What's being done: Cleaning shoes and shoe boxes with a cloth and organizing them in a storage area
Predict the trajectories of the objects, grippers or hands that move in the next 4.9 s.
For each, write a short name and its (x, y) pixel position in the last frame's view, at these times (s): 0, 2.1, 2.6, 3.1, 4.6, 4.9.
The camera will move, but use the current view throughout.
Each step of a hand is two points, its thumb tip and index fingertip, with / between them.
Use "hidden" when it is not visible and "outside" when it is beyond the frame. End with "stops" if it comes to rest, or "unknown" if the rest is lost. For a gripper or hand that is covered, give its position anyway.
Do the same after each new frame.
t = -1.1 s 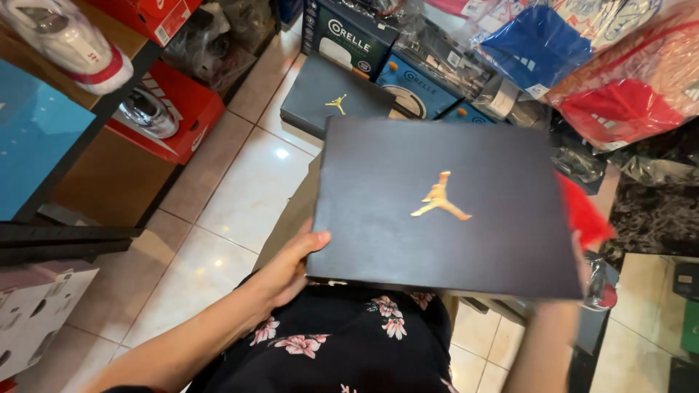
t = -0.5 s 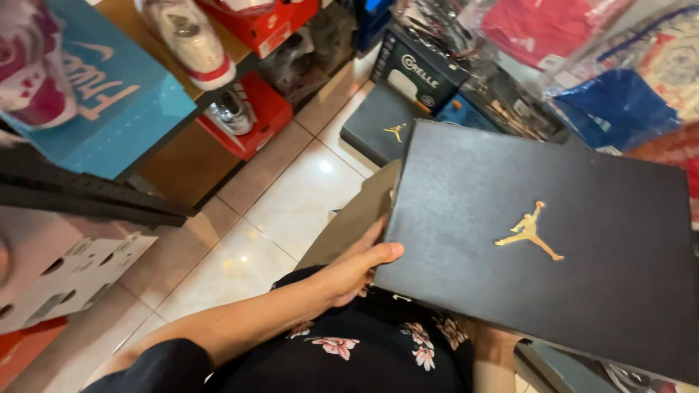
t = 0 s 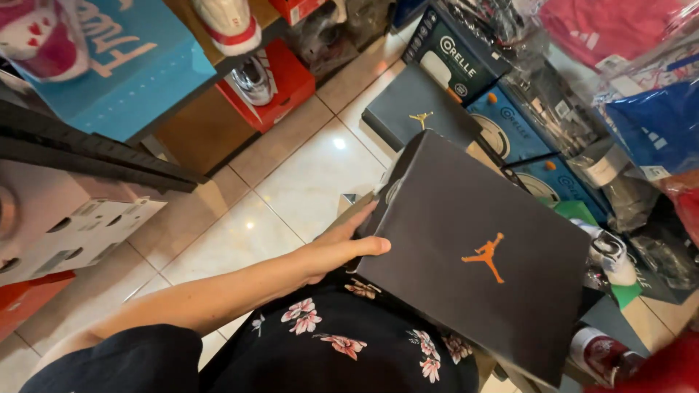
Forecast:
black Jordan shoe box: (478, 260) hidden hidden (481, 317) (489, 239) (472, 233)
red cloth: (672, 369) hidden hidden (597, 333) (605, 316) (595, 302)
red Nike shoe box: (271, 85) (255, 108) (247, 91) (227, 97) (209, 127) (209, 127)
left hand: (395, 246)/(378, 204) (225, 131)/(222, 140) (302, 99)/(299, 85) (268, 100)/(269, 80) (436, 191)/(415, 167) (411, 193)/(389, 176)

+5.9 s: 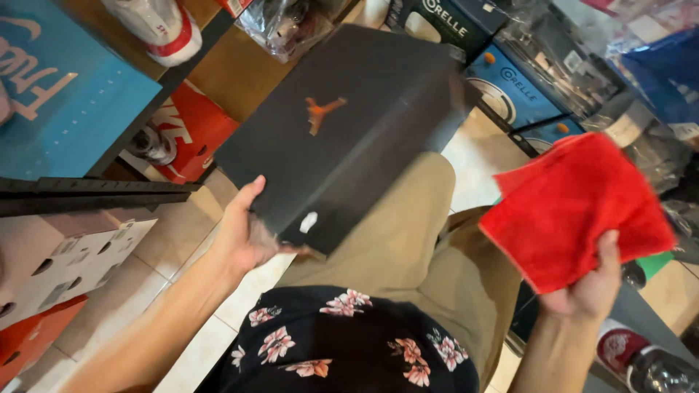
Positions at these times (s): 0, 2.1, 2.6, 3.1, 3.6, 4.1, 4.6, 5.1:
black Jordan shoe box: (341, 133) (217, 68) (195, 60) (224, 54) stops
black Jordan shoe box: (415, 80) (415, 80) (415, 80) (415, 80) (403, 73) (409, 71) (402, 95) (410, 95)
red cloth: (577, 213) hidden hidden hidden (486, 122) (467, 106) (462, 126) (468, 124)
left hand: (258, 180)/(291, 184) (283, 74)/(279, 67) (260, 35)/(261, 21) (338, 89)/(332, 68) (367, 56)/(352, 39) (366, 27)/(363, 48) (362, 48)/(357, 78) (366, 45)/(364, 71)

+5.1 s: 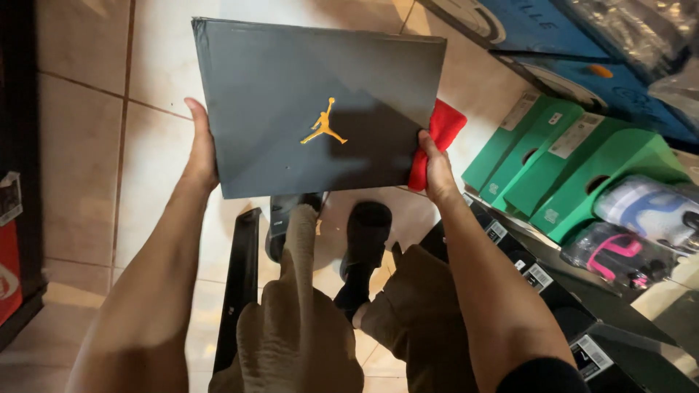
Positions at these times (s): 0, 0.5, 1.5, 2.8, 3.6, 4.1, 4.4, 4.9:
black Jordan shoe box: (322, 112) (303, 137) outside outside outside outside outside outside
red cloth: (439, 136) (422, 180) outside outside outside outside outside outside
left hand: (183, 99)/(222, 108) (214, 188)/(161, 149) outside outside outside outside outside outside
right hand: (417, 124)/(426, 136) (407, 168)/(414, 175) outside outside outside outside outside outside

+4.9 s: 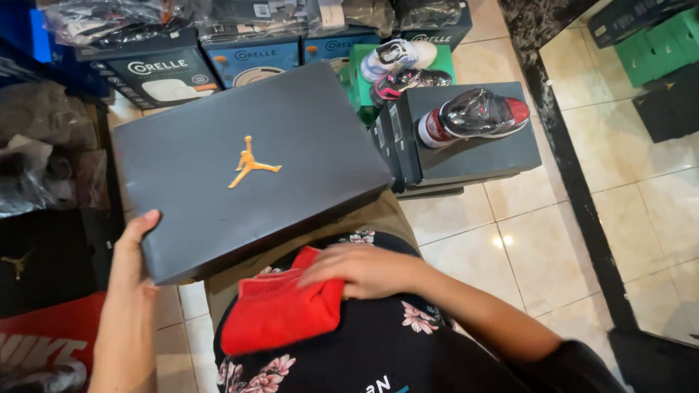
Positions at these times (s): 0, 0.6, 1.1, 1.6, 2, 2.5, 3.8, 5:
black Jordan shoe box: (251, 169) (230, 180) (251, 171) (260, 171) (247, 160) (349, 127) (526, 114) (526, 114)
red cloth: (282, 308) (279, 269) (279, 269) (279, 269) (279, 269) (279, 269) (311, 232) (375, 169)
red, black and white wrapped sneaker: (473, 117) (460, 119) (458, 109) (247, 159) (237, 146) (359, 112) (554, 107) (554, 107)
small black and pink sneaker: (411, 85) (411, 85) (411, 85) (411, 85) (411, 85) (411, 85) (411, 85) (434, 64)
left hand: (150, 219)/(160, 215) (141, 252)/(141, 233) (159, 236)/(174, 227) (173, 219)/(167, 204) (164, 228)/(169, 206) (280, 177)/(263, 141) (313, 232)/(300, 200) (422, 86)/(414, 55)
right hand: (346, 293)/(307, 281) (465, 139)/(461, 78) (465, 135)/(450, 80) (230, 198)/(149, 124) (383, 120)/(383, 105) (490, 147)/(486, 144) (538, 176)/(531, 156) (357, 158)/(361, 140)

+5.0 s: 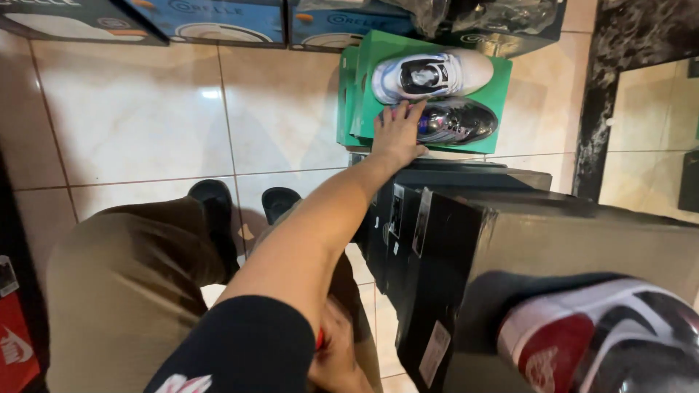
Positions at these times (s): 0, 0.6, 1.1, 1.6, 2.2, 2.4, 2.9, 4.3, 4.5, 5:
red cloth: (320, 338) (269, 322) (346, 321) outside outside outside outside (269, 287) (309, 266) (240, 294)
small black and pink sneaker: (446, 122) (394, 134) outside outside outside outside outside hidden hidden hidden
left hand: (422, 148)/(420, 100) (363, 123)/(350, 103) outside outside outside outside outside outside (10, 249)/(1, 236) (317, 138)/(323, 74)
right hand: (290, 345)/(300, 316) (279, 343)/(301, 313) (352, 378)/(384, 354) outside outside outside outside (300, 294)/(309, 283) (311, 317)/(324, 306) (228, 343)/(228, 323)

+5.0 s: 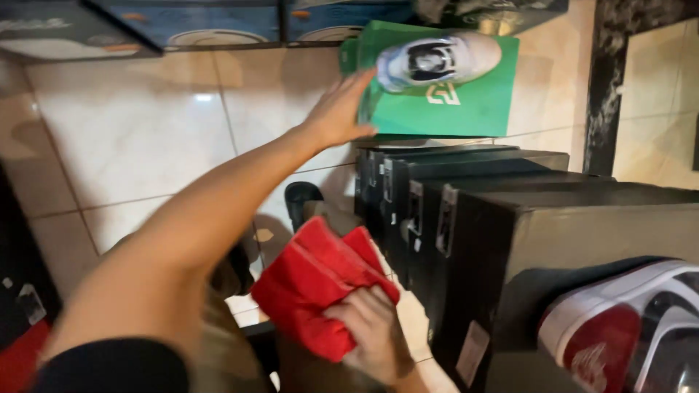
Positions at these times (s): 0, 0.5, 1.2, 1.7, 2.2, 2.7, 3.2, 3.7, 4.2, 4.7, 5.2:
red cloth: (322, 286) (333, 274) (348, 295) (338, 296) (373, 288) outside outside (341, 363) (297, 340) (302, 327) (391, 240)
small white and blue sneaker: (437, 61) (420, 90) (397, 96) (364, 105) (232, 316) outside outside outside outside outside outside
left hand: (368, 131)/(374, 67) (400, 115)/(395, 69) (353, 107)/(352, 101) (338, 119)/(346, 124) (196, 363)/(180, 337) outside outside outside outside (36, 374)/(22, 386) (132, 336)/(112, 306)
right hand: (327, 331)/(326, 312) (333, 320)/(331, 299) (326, 331)/(330, 320) (325, 333)/(340, 319) (342, 350)/(387, 318) outside outside (380, 385)/(375, 355) (317, 363)/(318, 336) (323, 355)/(322, 330) (382, 278)/(394, 256)

